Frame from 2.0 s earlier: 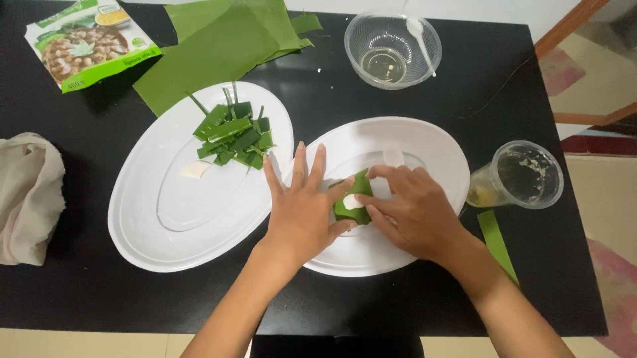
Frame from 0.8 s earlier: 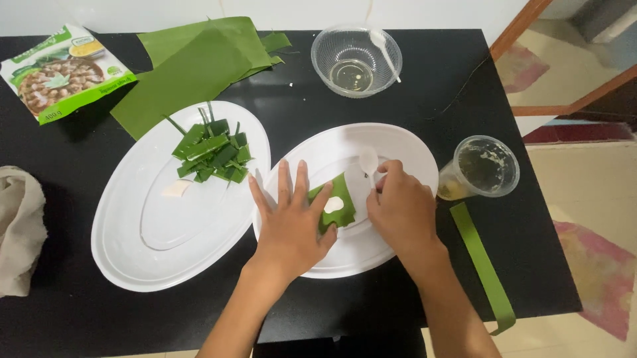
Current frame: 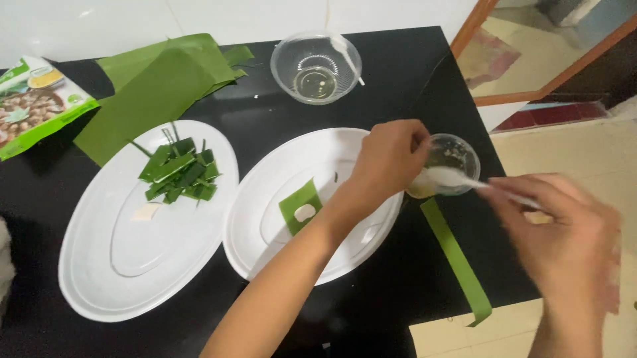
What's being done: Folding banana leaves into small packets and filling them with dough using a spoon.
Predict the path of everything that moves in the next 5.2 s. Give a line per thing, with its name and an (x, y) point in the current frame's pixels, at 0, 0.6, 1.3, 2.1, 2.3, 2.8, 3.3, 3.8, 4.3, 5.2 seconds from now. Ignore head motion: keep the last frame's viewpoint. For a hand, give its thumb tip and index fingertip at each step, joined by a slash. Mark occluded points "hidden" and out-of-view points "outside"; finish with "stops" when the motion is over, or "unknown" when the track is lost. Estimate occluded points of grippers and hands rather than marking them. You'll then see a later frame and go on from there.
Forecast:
white plastic spoon: (480, 186) (456, 205) (455, 209) (522, 192) (397, 189) (301, 184) (298, 179) (348, 173) hidden hidden
clear plastic cup with yellow filling: (445, 167) (447, 201) (446, 203) (455, 178) stops
left hand: (427, 141)/(425, 147) (424, 182)/(424, 188) (422, 187)/(425, 190) (410, 135)/(408, 153) (299, 160)/(300, 164) (287, 226)/(301, 213) (288, 223)/(300, 211) (293, 221)/(297, 207) (300, 227)/(290, 200) (301, 226)/(284, 189)
right hand: (482, 192)/(494, 184) (457, 213)/(456, 203) (456, 214)/(453, 207) (558, 198)/(545, 194) (416, 186)/(397, 192) (308, 173)/(303, 183) (304, 170)/(303, 181) (351, 178)/(362, 166) (321, 214)/(303, 206) (320, 210)/(323, 202)

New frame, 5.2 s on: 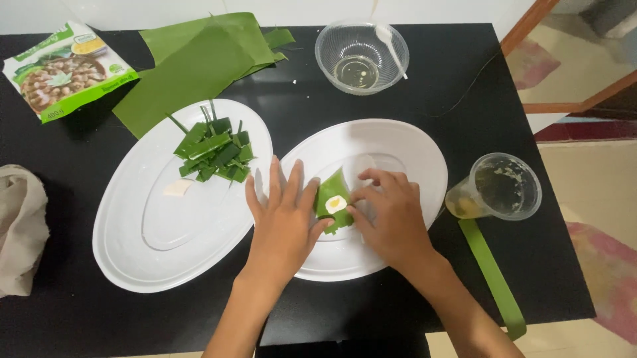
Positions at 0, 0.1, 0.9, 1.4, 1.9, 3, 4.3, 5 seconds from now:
small banana leaf wrapper with dough: (334, 202) (334, 200) (342, 143) (335, 158) (337, 160) (337, 172) (332, 147) (332, 144)
left hand: (331, 223)/(316, 184) (331, 219)/(314, 172) (332, 147)/(346, 137) (327, 139)/(332, 146) (326, 152)/(333, 151) (334, 166)/(336, 165) (331, 150)/(335, 145) (328, 145)/(333, 142)
right hand: (351, 208)/(353, 201) (351, 202)/(349, 195) (356, 137)/(346, 124) (353, 152)/(337, 146) (346, 144)/(345, 144) (341, 157)/(340, 152) (343, 150)/(335, 144) (346, 146)/(344, 141)

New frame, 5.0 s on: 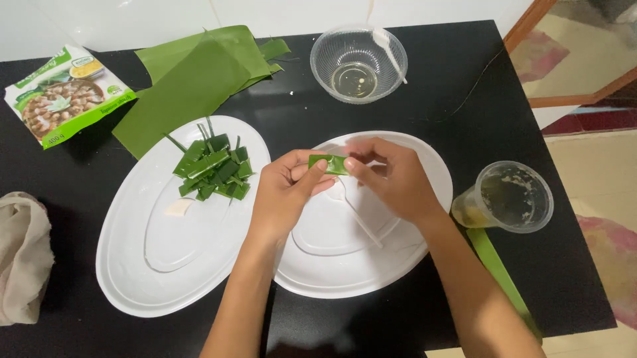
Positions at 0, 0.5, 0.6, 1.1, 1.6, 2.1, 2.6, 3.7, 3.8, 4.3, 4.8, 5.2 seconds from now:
small banana leaf wrapper with dough: (329, 164) (338, 170) (336, 170) (338, 180) (330, 172) (326, 165) (322, 160) (322, 168) (324, 170) (343, 196) (315, 183) (316, 184)
long banana leaf strip: (506, 281) (506, 281) (506, 281) (506, 281) (506, 281) (506, 281) (506, 281) (497, 291) (499, 293) (378, 234) (353, 236) (351, 243)
left hand: (326, 162)/(332, 157) (327, 165)/(334, 165) (327, 166)/(334, 167) (334, 174)/(338, 172) (332, 170)/(329, 163) (314, 157)/(308, 145) (313, 156)/(304, 148) (304, 158)/(321, 148) (307, 165)/(324, 153) (362, 187)/(361, 179) (329, 176)/(329, 173) (332, 179)/(330, 173)
right hand: (345, 163)/(343, 156) (349, 166)/(347, 163) (346, 164)/(343, 160) (338, 174)/(337, 169) (339, 167)/(338, 163) (339, 166)/(335, 158) (335, 167)/(333, 157) (477, 271)/(497, 248) (483, 265)/(491, 251) (365, 210)/(368, 201) (342, 170)/(340, 164) (340, 175)/(332, 172)

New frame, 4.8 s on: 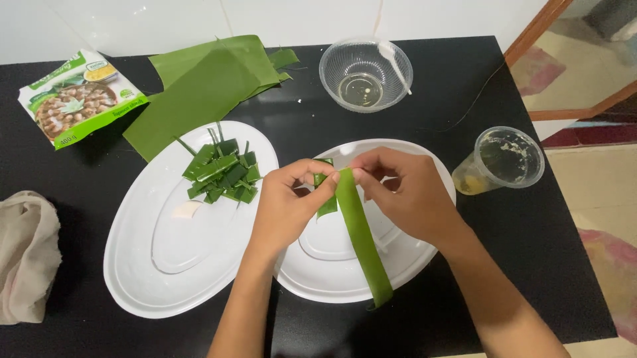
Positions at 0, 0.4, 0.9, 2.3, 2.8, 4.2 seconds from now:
small banana leaf wrapper with dough: (325, 187) (326, 187) (328, 184) (323, 162) (362, 197) (363, 200)
long banana leaf strip: (362, 239) (360, 245) (366, 245) (302, 256) stops
left hand: (339, 180)/(338, 178) (342, 183)/(340, 177) (343, 177)/(343, 175) (313, 178)/(329, 129) (358, 202)/(360, 194) (366, 208)/(364, 199)
right hand: (353, 174)/(350, 169) (350, 179)/(342, 176) (348, 175)/(347, 174) (372, 165)/(370, 147) (370, 165)/(371, 148) (376, 169)/(373, 160)

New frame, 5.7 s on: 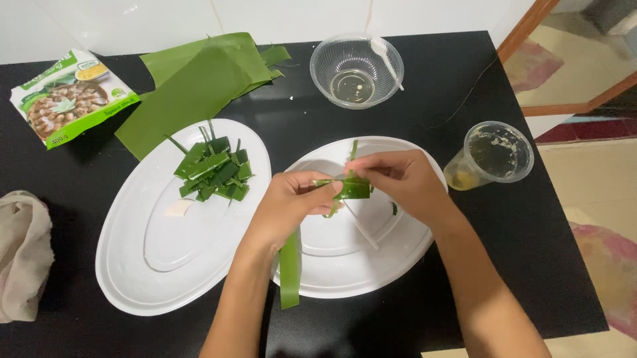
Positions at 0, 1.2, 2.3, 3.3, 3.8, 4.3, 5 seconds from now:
small banana leaf wrapper with dough: (344, 188) (342, 178) (343, 191) (348, 218) stops
thin banana leaf tie: (348, 178) (347, 176) (351, 184) (350, 210) (349, 207) (349, 207) (345, 211)
left hand: (342, 189)/(342, 186) (347, 189)/(339, 187) (347, 201)/(344, 196) (353, 208)/(344, 214) (347, 210)/(347, 201) (345, 210)/(353, 206) (343, 204)/(347, 209)
right hand: (357, 175)/(348, 166) (345, 169)/(343, 171) (351, 188)/(350, 186) (354, 213)/(357, 223) (361, 211)/(352, 209) (358, 209)/(353, 199) (355, 213)/(350, 210)

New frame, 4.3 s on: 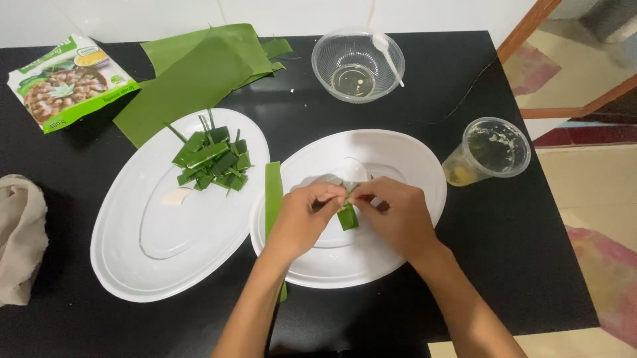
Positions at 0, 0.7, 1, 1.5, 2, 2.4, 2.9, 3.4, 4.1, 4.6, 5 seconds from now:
small banana leaf wrapper with dough: (346, 211) (345, 210) (345, 212) (344, 210) (345, 210) (342, 208) (330, 155) (331, 163) (340, 166) (342, 168) (337, 172)
thin banana leaf tie: (346, 198) (342, 202) (344, 202) (343, 202) (342, 206) (342, 204) (330, 152) (336, 162) (350, 165) (344, 165) (341, 169)
left hand: (342, 200)/(350, 197) (340, 196)/(345, 200) (341, 196)/(348, 200) (341, 210)/(341, 209) (334, 215)/(332, 217) (327, 214)/(328, 212) (307, 155)/(312, 158) (326, 162)/(311, 157) (334, 168)/(318, 145) (324, 169)/(312, 150) (333, 172)/(309, 154)
right hand: (356, 201)/(351, 191) (352, 204)/(348, 201) (352, 207)/(349, 202) (348, 201)/(343, 197) (360, 204)/(348, 197) (360, 197)/(358, 194) (354, 157)/(346, 155) (350, 169)/(337, 170) (342, 167)/(341, 170) (346, 164)/(343, 170) (340, 171)/(340, 177)

